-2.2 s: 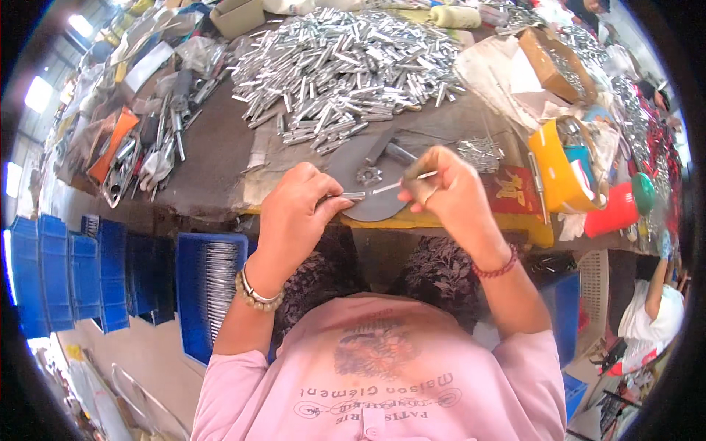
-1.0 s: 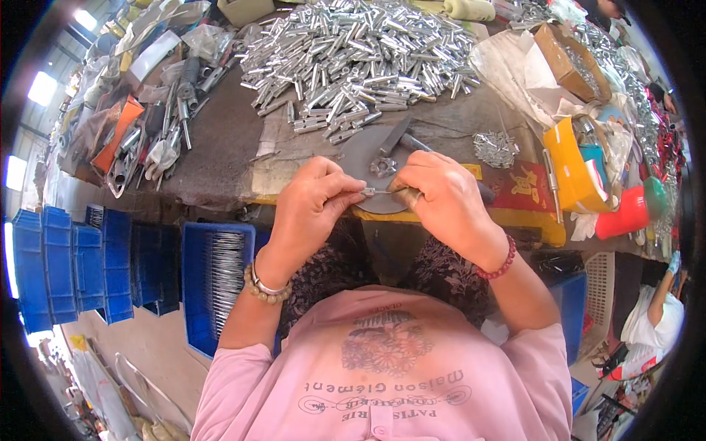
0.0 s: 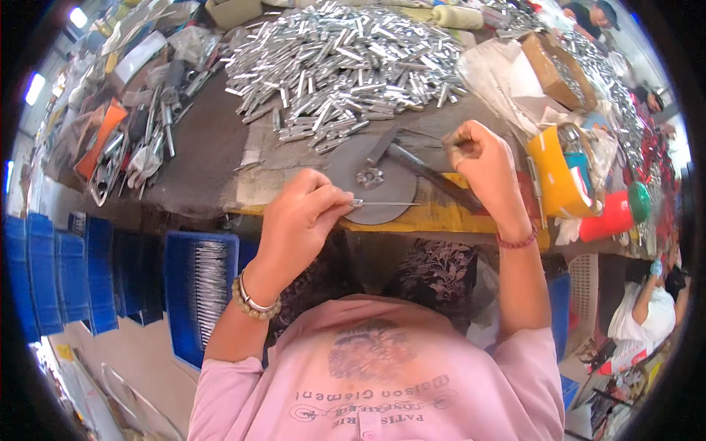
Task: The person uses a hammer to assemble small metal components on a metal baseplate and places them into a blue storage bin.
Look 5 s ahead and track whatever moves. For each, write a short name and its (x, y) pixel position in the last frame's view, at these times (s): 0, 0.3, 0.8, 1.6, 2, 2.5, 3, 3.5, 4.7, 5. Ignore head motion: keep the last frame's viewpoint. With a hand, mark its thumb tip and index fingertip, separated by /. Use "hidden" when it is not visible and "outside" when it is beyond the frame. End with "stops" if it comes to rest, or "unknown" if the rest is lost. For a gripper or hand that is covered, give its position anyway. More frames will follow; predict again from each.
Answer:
hammer with dark handle: (422, 171) (422, 171) (422, 171) (407, 165) (414, 186) (404, 211) (414, 179) stops
short silver metal tube: (354, 203) (352, 207) (346, 201) (354, 204) (354, 205) (356, 204) (355, 206) (356, 212) (202, 323) hidden
thin metal rod: (389, 204) (371, 209) (378, 208) (389, 205) (391, 205) (378, 204) (383, 214) (367, 249) (214, 324) hidden
left hand: (343, 209)/(344, 198) (347, 214)/(345, 205) (341, 214)/(341, 203) (343, 211)/(344, 199) (342, 211)/(343, 199) (347, 210)/(348, 199) (343, 211)/(347, 200) (346, 229)/(330, 192) (206, 320)/(196, 322) (192, 314)/(184, 316)
right hand: (452, 154)/(454, 145) (389, 191)/(384, 184) (367, 206)/(358, 180) (425, 183)/(418, 148) (441, 215)/(432, 182) (422, 224)/(409, 206) (408, 225)/(400, 214) (370, 275)/(369, 261) (410, 197)/(407, 181) (401, 214)/(395, 202)

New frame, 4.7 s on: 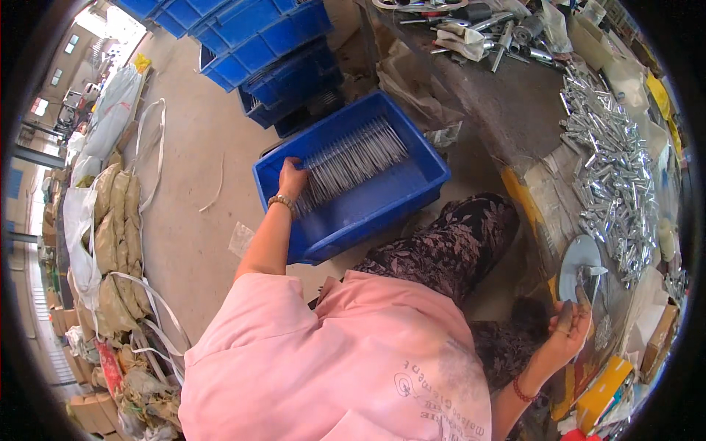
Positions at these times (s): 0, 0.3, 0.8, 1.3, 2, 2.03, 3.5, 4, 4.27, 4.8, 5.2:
short silver metal tube: hidden hidden hidden (566, 186) (558, 261) (558, 262) (556, 273) stops
thin metal rod: hidden hidden hidden hidden (605, 312) (596, 309) (562, 287) (565, 298) stops
left hand: (306, 171)/(296, 162) (307, 155)/(298, 148) (567, 190)/(576, 185) (564, 189)/(569, 182) (553, 261)/(563, 255) (554, 262)/(564, 257) (548, 270)/(557, 267) stops
right hand: (569, 305)/(575, 294) (557, 308)/(562, 297) (544, 310)/(550, 307) (593, 338)/(603, 331) (603, 316)/(614, 306) (596, 314)/(607, 306) (570, 300)/(570, 297) (598, 334)/(600, 331) (594, 326)/(600, 320) (602, 332)/(607, 322) (594, 315)/(608, 295)

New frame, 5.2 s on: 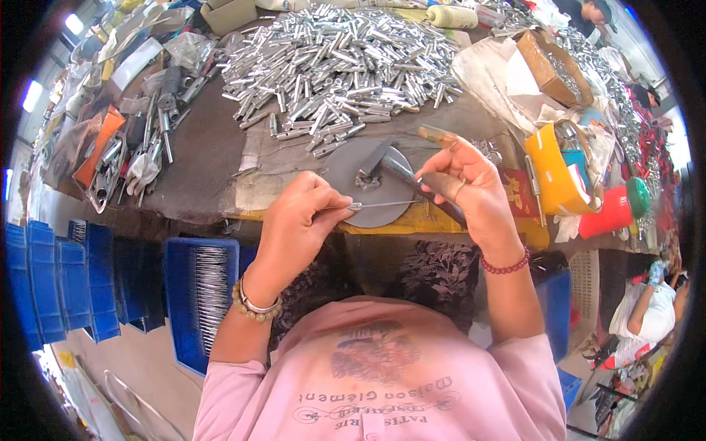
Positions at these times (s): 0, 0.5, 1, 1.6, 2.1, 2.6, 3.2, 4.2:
hammer with dark handle: (413, 182) (413, 182) (413, 182) (413, 182) (391, 160) (404, 186) (399, 181) (410, 183)
short silver metal tube: (352, 207) (353, 206) (352, 206) (352, 205) (354, 201) (353, 202) (353, 204) (332, 216)
thin metal rod: (389, 204) (377, 207) hidden hidden (378, 200) (385, 199) (385, 199) (351, 254)
left hand: (343, 214)/(342, 204) (347, 213)/(344, 206) (336, 213)/(330, 210) (340, 209)/(342, 199) (343, 208)/(341, 199) (343, 209)/(341, 201) (343, 211)/(344, 201) (340, 238)/(314, 201)
right hand: (428, 175)/(419, 144) (400, 185)/(392, 177) (352, 198)/(339, 182) (370, 195)/(356, 164) (390, 190)/(384, 161) (425, 214)/(411, 188) (421, 201)/(410, 173) (356, 279)/(353, 265)

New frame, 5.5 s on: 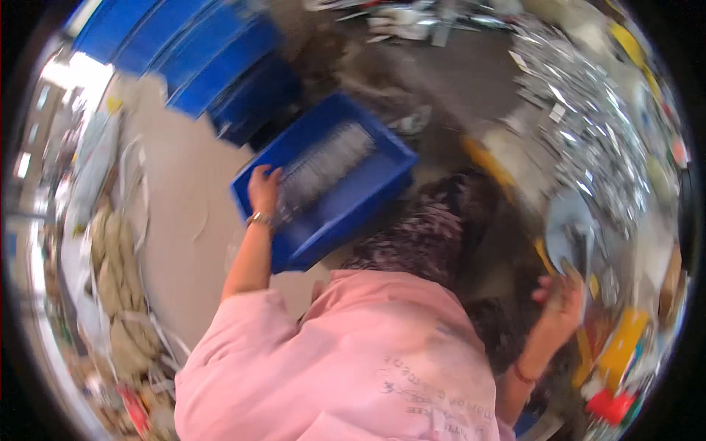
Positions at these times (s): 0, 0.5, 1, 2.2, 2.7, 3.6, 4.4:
left hand: (280, 170)/(269, 167) (501, 122)/(506, 88) (554, 151)/(561, 122) (555, 149)/(557, 117) (527, 132)/(540, 109) (562, 172)/(566, 149) (532, 130)/(534, 111)
right hand: (554, 281)/(561, 264) (501, 336)/(514, 327) (475, 358)/(482, 353) unknown

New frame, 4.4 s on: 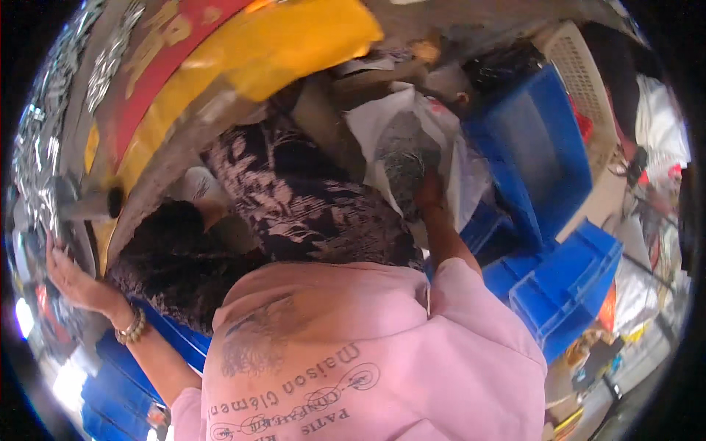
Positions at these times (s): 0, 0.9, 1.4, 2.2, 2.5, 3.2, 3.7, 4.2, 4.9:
left hand: (60, 257)/(53, 239) (61, 248)/(55, 231) (69, 239)/(57, 229) (68, 252)/(56, 245) (72, 251)/(54, 250) (71, 253)/(54, 254) (82, 246)/(55, 253) stops

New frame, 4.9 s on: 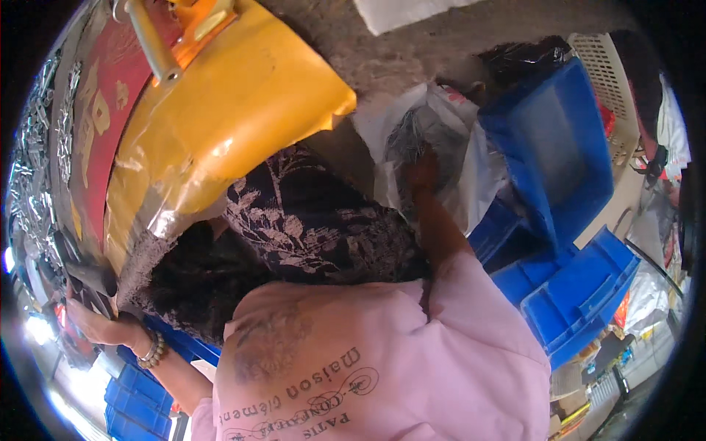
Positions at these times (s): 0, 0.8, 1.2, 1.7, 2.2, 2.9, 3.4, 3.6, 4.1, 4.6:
bunch of thin metal rods: (417, 152) (436, 154) (444, 137) (472, 144) (562, 182) (629, 225) hidden hidden hidden hidden
left hand: (91, 283)/(69, 289) (73, 278)/(70, 259) (76, 275)/(75, 255) (78, 268)/(75, 250) (78, 267)/(76, 250) (82, 269)/(78, 260) (88, 273)/(82, 270) (92, 274)/(84, 273) (66, 307)/(46, 296) (128, 42)/(129, 4)
right hand: (410, 163)/(425, 144) (430, 157)/(450, 134) (436, 136)/(455, 109) (466, 140)/(477, 109) (565, 178)/(567, 124) (638, 215)/(645, 138) unknown

